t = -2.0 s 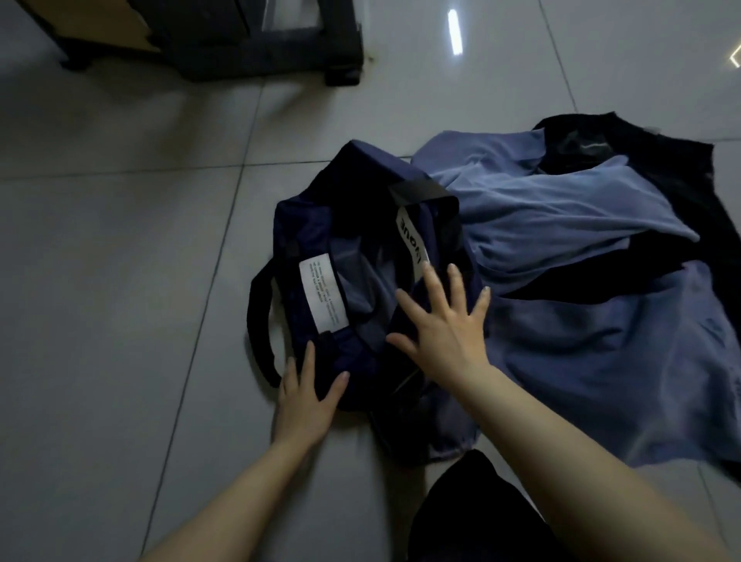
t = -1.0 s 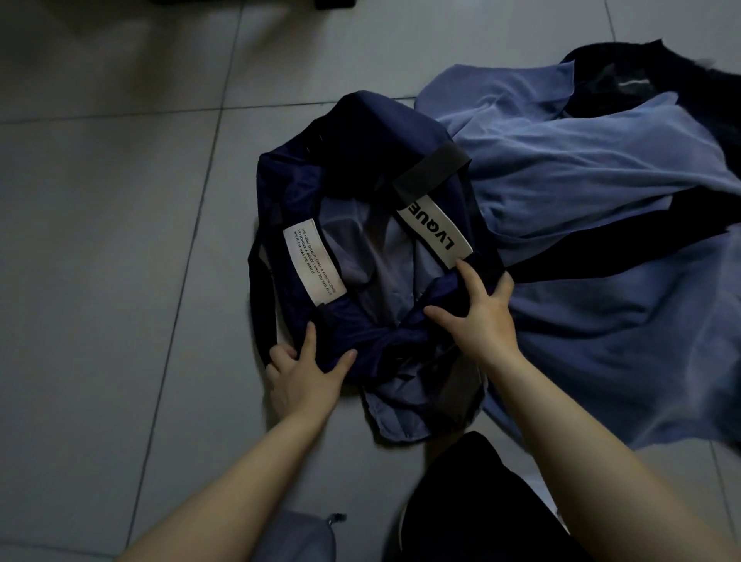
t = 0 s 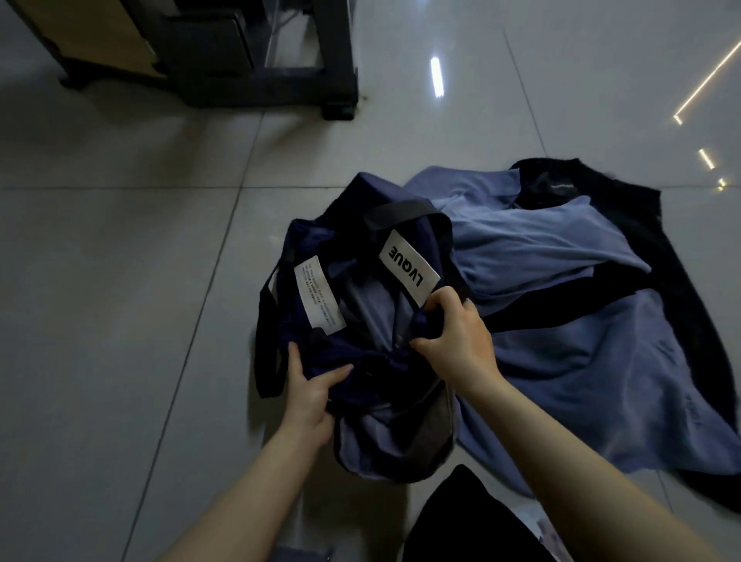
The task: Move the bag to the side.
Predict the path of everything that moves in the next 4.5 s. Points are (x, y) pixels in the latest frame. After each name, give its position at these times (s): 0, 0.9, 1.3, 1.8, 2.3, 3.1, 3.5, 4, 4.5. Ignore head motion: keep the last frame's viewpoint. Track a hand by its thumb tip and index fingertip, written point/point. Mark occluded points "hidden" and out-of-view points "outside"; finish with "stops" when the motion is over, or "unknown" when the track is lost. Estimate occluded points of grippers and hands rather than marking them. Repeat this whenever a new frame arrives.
navy duffel bag: (368, 313) outside hidden outside outside outside outside outside outside
left hand: (352, 370)/(297, 334) outside unknown

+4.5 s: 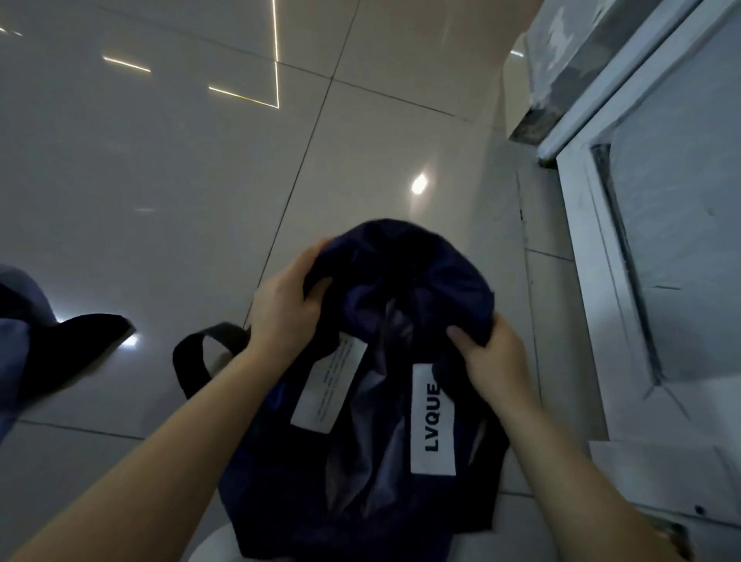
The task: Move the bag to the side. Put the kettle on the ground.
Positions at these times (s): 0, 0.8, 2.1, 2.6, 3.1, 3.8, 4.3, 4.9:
navy duffel bag: (376, 388) (382, 350) (488, 291) (488, 277) (458, 278) stops
blue garment with printed lettering: (12, 365) (12, 365) (12, 365) (12, 365) (12, 365) (12, 365) outside outside
left hand: (325, 273)/(327, 230) (370, 412)/(346, 355) (479, 390)/(469, 326) (459, 410)/(440, 347) (365, 430)/(366, 365) outside outside outside
right hand: (450, 325)/(460, 304) (420, 445)/(460, 380) (513, 375)/(538, 343) (472, 399)/(489, 359) (425, 391)/(434, 359) outside/(37, 531) outside outside

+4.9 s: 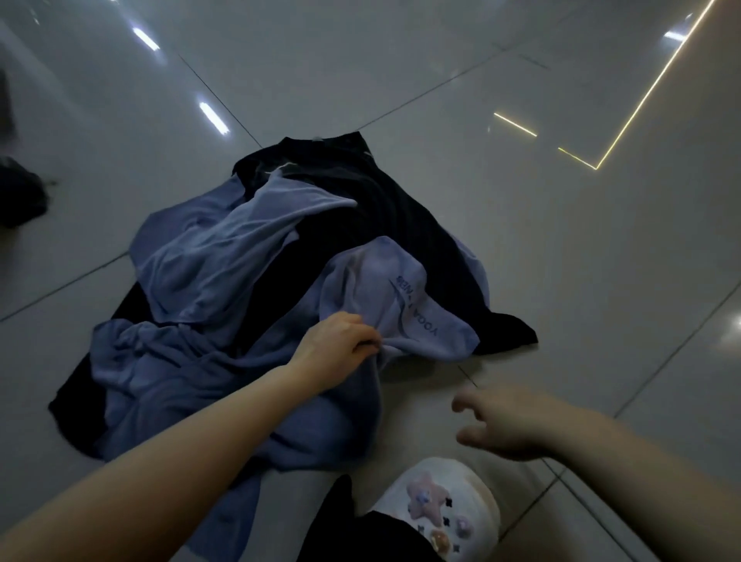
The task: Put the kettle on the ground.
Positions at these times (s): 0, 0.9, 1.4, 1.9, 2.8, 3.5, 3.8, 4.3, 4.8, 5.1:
blue garment with printed lettering: (324, 365) (188, 453) (198, 429) stops
left hand: (377, 342)/(379, 339) (161, 420)/(176, 425) (39, 442)/(73, 428) (228, 403)/(223, 379) (267, 433)/(233, 394) unknown
right hand: (450, 431)/(447, 400) (391, 412)/(387, 376) (357, 440)/(354, 380) (359, 416)/(361, 352) (327, 369)/(382, 322) outside unknown

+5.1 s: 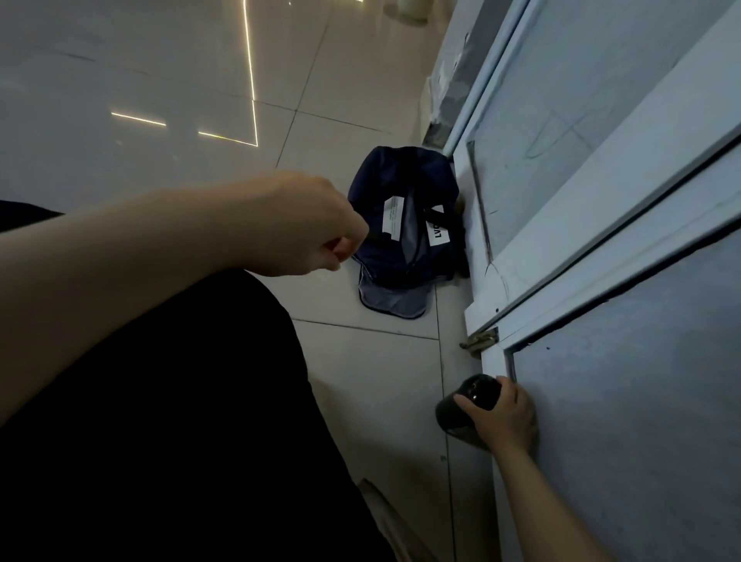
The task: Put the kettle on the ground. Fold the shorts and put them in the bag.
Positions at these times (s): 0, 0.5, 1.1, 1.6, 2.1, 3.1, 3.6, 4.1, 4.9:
black bottle (kettle): (469, 408) (441, 423) hidden hidden hidden hidden hidden hidden hidden
left hand: (346, 257)/(335, 254) (250, 214)/(244, 212) outside outside outside outside outside outside outside
right hand: (456, 398)/(497, 379) (356, 276)/(376, 263) outside outside (21, 297)/(10, 277) (43, 247)/(40, 225) outside outside outside

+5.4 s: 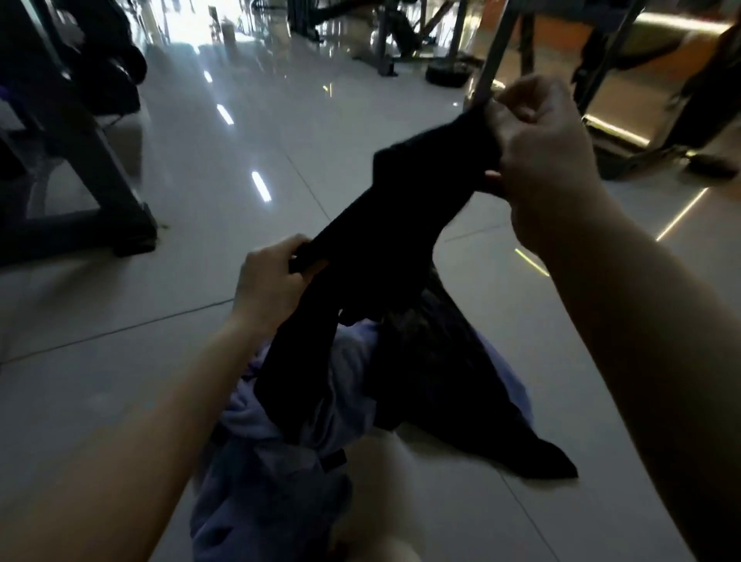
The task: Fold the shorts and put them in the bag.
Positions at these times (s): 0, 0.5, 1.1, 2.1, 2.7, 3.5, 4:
black shorts: (376, 238) outside outside hidden hidden outside outside
right hand: (482, 103)/(487, 95) outside outside unknown

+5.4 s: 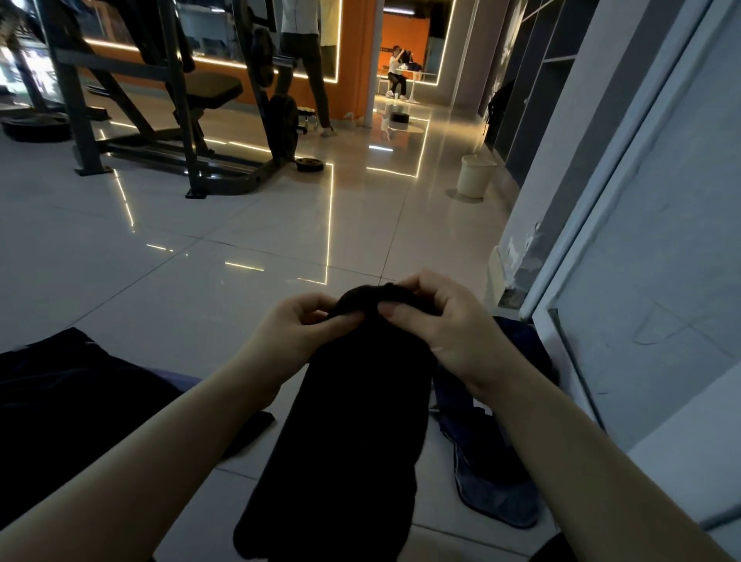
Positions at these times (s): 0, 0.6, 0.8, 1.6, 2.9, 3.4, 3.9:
black shorts: (353, 429) (411, 369) (399, 368) (379, 383) (347, 381) (338, 390) (357, 396)
left hand: (355, 321)/(358, 318) (306, 295)/(311, 298) (285, 274)/(283, 275) (282, 269)/(273, 276) (300, 260)/(305, 253) (340, 252)/(341, 243) (358, 303)/(358, 282)
right hand: (380, 305)/(380, 300) (479, 256)/(484, 250) (468, 312)/(470, 301) (469, 298)/(472, 288) (407, 296)/(404, 276) (354, 316)/(339, 274) (385, 286)/(383, 268)

